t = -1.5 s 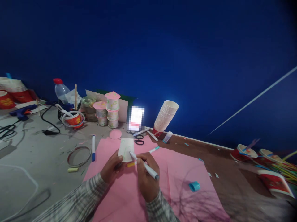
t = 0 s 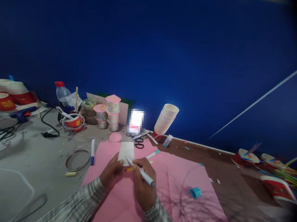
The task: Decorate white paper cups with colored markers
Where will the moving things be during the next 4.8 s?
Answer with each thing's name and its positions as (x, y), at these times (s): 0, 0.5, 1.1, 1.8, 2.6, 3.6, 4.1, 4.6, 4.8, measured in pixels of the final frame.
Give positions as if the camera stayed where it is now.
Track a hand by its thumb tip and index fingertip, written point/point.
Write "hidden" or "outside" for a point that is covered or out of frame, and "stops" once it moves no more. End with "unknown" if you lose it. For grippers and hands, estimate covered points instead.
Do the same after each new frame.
white marker with blue-gray end: (141, 171) (141, 172) (143, 173) (144, 172) (140, 173) (144, 173) (150, 163) (144, 164) (144, 164)
left hand: (123, 160)/(127, 160) (123, 159)/(126, 160) (123, 159)/(125, 161) (123, 159)/(125, 161) (124, 160)/(126, 159) (123, 160)/(127, 160) (118, 157)/(124, 160) stops
right hand: (136, 166)/(132, 165) (137, 166)/(133, 167) (139, 166)/(134, 168) (139, 166)/(134, 169) (136, 166)/(132, 167) (140, 165)/(135, 166) (144, 161)/(146, 148) (136, 164)/(141, 151) (136, 164)/(140, 151)

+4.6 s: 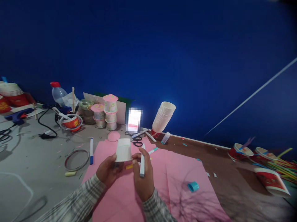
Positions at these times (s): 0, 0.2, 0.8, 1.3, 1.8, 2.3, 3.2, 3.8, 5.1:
right hand: (135, 161)/(138, 148) (134, 162)/(138, 149) (142, 160)/(136, 154) (139, 161)/(135, 155) (140, 160)/(135, 158) (139, 160)/(134, 162) (139, 160)/(134, 160) (139, 159)/(134, 164) (139, 160)/(134, 159)

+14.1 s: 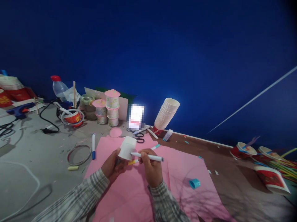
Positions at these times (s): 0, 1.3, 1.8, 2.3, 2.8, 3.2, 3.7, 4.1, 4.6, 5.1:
white marker with blue-gray end: (147, 157) (145, 159) (144, 160) (145, 158) (143, 160) (146, 158) (145, 159) (143, 161) (147, 157) (148, 157)
right hand: (143, 152)/(139, 154) (140, 155)/(136, 158) (139, 155)/(135, 159) (141, 154)/(136, 158) (139, 155)/(134, 157) (140, 154)/(135, 155) (138, 155)/(133, 157) (137, 156)/(132, 159) (141, 154)/(135, 154) (141, 153)/(136, 154)

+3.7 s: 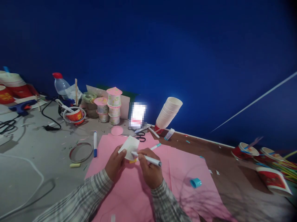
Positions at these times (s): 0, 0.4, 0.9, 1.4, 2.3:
right hand: (140, 154)/(135, 156) (139, 155)/(134, 157) (143, 153)/(137, 153) (143, 152)/(138, 153) (147, 151)/(141, 152)

